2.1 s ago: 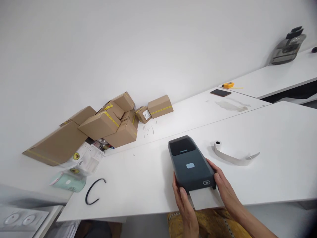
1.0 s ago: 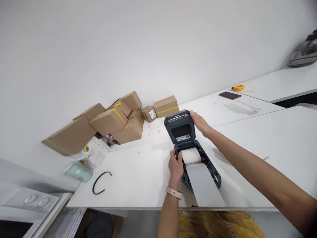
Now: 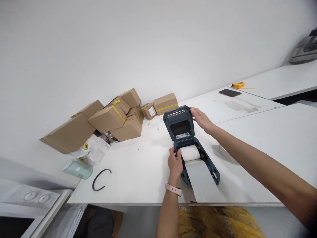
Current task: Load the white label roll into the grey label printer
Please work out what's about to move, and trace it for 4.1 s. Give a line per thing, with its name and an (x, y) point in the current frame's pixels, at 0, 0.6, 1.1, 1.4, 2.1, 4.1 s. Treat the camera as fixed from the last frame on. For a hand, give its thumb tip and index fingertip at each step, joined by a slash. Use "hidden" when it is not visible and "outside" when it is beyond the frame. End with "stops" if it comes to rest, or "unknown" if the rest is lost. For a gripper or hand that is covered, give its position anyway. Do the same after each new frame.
large white label roll: (190, 153) (190, 152) (190, 153) (190, 153) (240, 168) (208, 145)
small white label roll with black core: (223, 144) (223, 144) (223, 144) (223, 144) (223, 144) (223, 173)
left hand: (178, 150)/(176, 147) (178, 150)/(172, 144) stops
right hand: (192, 107)/(187, 109) (192, 158)/(181, 146) (193, 158)/(183, 149) (195, 160)/(183, 150) (240, 176)/(229, 153) (229, 178)/(221, 170)

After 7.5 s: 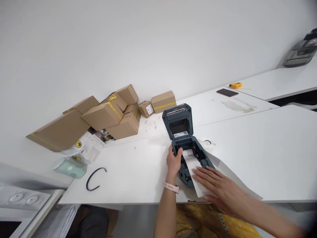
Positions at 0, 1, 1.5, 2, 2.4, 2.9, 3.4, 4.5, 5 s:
grey label printer with hinged lid: (188, 149) (188, 149) (189, 149) (195, 151) (192, 155) (193, 160) stops
left hand: (181, 148)/(174, 144) (181, 148)/(175, 144) (177, 132)/(162, 123) (171, 121)/(172, 116) (188, 174)/(188, 161) (189, 186)/(192, 177) (188, 186)/(192, 179) unknown
right hand: (205, 191)/(191, 177) (209, 192)/(194, 185) (209, 194)/(195, 186) (208, 196)/(200, 191) (215, 197)/(201, 192) (216, 203)/(206, 200) (203, 164)/(207, 152) (216, 172)/(203, 165) (202, 174)/(195, 166)

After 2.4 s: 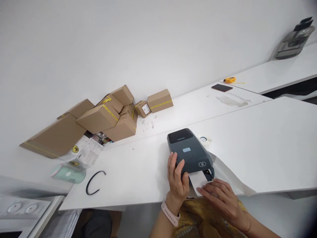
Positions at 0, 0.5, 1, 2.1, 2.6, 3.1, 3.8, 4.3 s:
left hand: (184, 173)/(184, 160) (186, 185)/(189, 175) (186, 184)/(189, 177) unknown
right hand: (211, 193)/(198, 190) (213, 199)/(203, 197) (199, 161)/(203, 149) (212, 169)/(199, 162) (198, 172)/(191, 164) (194, 170)/(189, 163) (200, 159)/(194, 145) (183, 108)/(175, 118)

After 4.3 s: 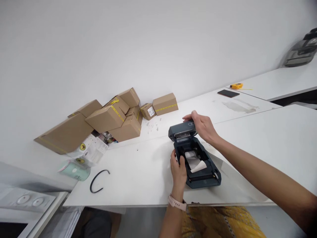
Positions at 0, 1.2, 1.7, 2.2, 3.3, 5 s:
grey label printer with hinged lid: (193, 157) (191, 150) stops
large white label roll: (210, 145) (210, 145) (210, 145) (210, 145) (199, 147) (189, 153)
small white label roll with black core: (191, 155) hidden (217, 135) (224, 145) hidden (225, 146)
left hand: (181, 155)/(175, 150) (179, 149)/(169, 140) (178, 149)/(172, 142) (178, 149)/(172, 142) (178, 149)/(172, 143) (179, 150)/(175, 145)

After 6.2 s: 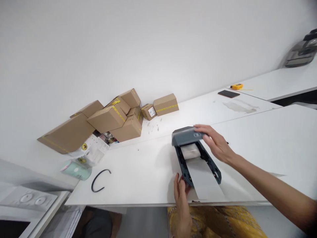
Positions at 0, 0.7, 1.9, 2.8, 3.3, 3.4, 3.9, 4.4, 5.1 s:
left hand: (180, 179)/(177, 174) (190, 169)/(178, 163) (186, 186)/(185, 187) (214, 189)/(224, 212) (185, 185)/(189, 200) (176, 179)/(179, 183) (192, 178)/(179, 165) (188, 178)/(177, 166) (178, 146)/(175, 143)
right hand: (205, 136)/(195, 131) (212, 165)/(216, 151) (220, 173)/(209, 162) (219, 178)/(209, 167) (206, 175)/(197, 164) (204, 174)/(195, 164) (206, 176)/(199, 165) (216, 172)/(211, 156) (187, 110)/(182, 115)

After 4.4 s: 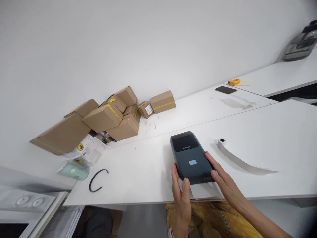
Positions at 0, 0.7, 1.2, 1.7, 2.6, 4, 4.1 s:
grey label printer with hinged lid: (191, 159) (189, 152) (187, 150) stops
large white label roll: hidden (187, 151) (187, 151) (187, 151) (213, 138) (206, 142) (206, 142)
left hand: (183, 178)/(173, 166) (174, 145)/(171, 142) (175, 147)/(171, 143) (174, 148)/(169, 140) stops
right hand: (211, 171)/(206, 155) (182, 109)/(177, 114) (177, 106)/(178, 99) (187, 155)/(177, 145) (217, 146)/(204, 132) unknown

